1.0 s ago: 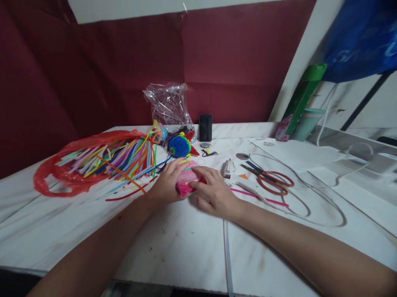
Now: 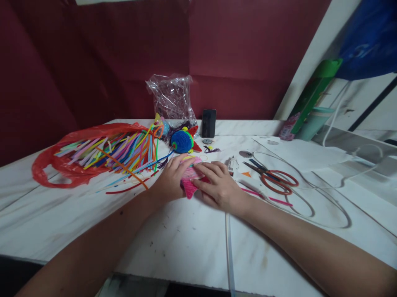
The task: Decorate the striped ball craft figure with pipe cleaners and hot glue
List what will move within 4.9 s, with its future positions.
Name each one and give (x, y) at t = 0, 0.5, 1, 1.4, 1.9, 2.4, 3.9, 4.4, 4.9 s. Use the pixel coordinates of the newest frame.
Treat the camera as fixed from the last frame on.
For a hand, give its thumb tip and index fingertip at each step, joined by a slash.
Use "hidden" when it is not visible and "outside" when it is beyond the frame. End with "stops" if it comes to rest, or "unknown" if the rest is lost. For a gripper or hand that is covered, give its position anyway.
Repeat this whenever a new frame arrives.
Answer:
pink striped ball craft figure: (191, 177) (192, 175) (189, 171) (189, 171) (190, 166) (197, 171) (194, 165) (191, 162) (190, 162)
left hand: (195, 183)/(195, 160) (193, 183)/(195, 159) (191, 184)/(188, 154) (189, 182)/(185, 153) (190, 175)/(185, 157) (197, 183)/(190, 157) (192, 179)/(187, 156) (189, 167)/(183, 156) (188, 167)/(183, 156)
right hand: (200, 191)/(191, 183) (201, 187)/(192, 181) (215, 163)/(214, 156) (200, 182)/(201, 162) (203, 176)/(204, 160) (209, 164)/(209, 164) (204, 174)/(205, 166) (234, 149)/(229, 148) (243, 180)/(240, 176)

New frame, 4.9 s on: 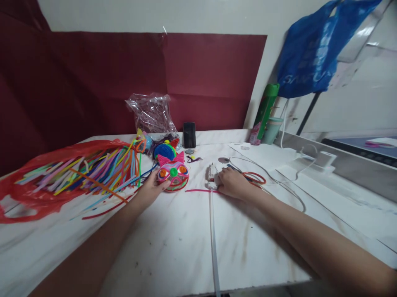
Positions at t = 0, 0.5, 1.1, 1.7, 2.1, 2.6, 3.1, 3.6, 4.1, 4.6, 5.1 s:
pink striped ball craft figure: (173, 174) (173, 173) (178, 174) (179, 175) (180, 175) (178, 178) (171, 184) (169, 181) (174, 178) (175, 176) (179, 175)
white hot glue gun: (217, 179) (224, 174) stops
left hand: (171, 180)/(167, 169) (171, 179)/(169, 171) (176, 183)/(169, 170) (179, 184)/(172, 173) (180, 189)/(171, 171) (176, 186)/(168, 172) (173, 184)/(163, 169) (167, 180)/(163, 169) (176, 187)/(164, 168) stops
right hand: (222, 185)/(220, 182) (213, 177)/(206, 170) (188, 186)/(190, 173) (190, 186)/(190, 173) (190, 188)/(191, 174) (189, 193)/(189, 178) (192, 195)/(185, 182) (189, 193)/(184, 180) (188, 195)/(186, 174) (189, 194)/(187, 174) (190, 188)/(188, 174)

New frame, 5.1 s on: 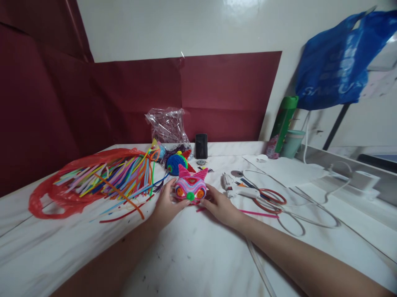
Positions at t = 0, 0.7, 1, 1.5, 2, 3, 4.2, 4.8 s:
left hand: (188, 199)/(176, 179) (186, 201)/(181, 180) (188, 205)/(182, 180) (179, 194)/(179, 198) (185, 205)/(186, 208) (185, 207)/(187, 208) (163, 191)/(159, 189) (160, 193)/(153, 191)
right hand: (201, 201)/(200, 186) (205, 190)/(205, 180) (204, 192)/(203, 178) (206, 193)/(210, 197) (199, 208)/(203, 214) (199, 215)/(199, 218) (200, 218)/(200, 220) (200, 218)/(199, 220)

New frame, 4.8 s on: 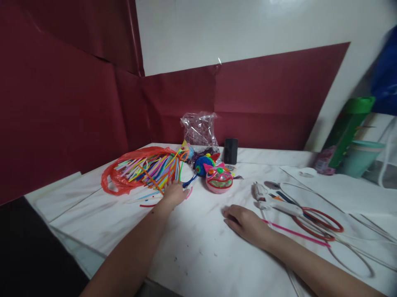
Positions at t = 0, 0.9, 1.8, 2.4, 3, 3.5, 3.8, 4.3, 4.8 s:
orange pipe cleaner: (155, 184) (163, 192) (161, 193) (165, 196) (163, 190) (164, 195) (164, 191) stops
red pipe cleaner: (152, 205) (152, 205) (152, 205) (152, 205) (165, 205) (173, 213) stops
left hand: (189, 189)/(182, 186) (167, 180)/(164, 179) unknown

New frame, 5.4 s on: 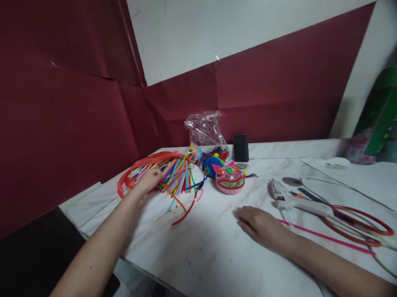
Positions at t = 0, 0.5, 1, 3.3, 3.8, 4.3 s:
left hand: (162, 174)/(161, 179) (169, 204)/(167, 205) (173, 196)/(174, 200) unknown

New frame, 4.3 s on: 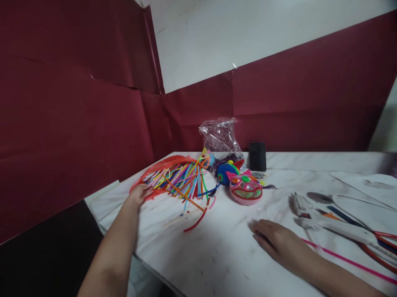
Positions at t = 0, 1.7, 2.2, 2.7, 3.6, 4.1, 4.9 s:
orange pipe cleaner: (185, 196) (185, 196) (185, 196) (185, 196) (179, 203) stops

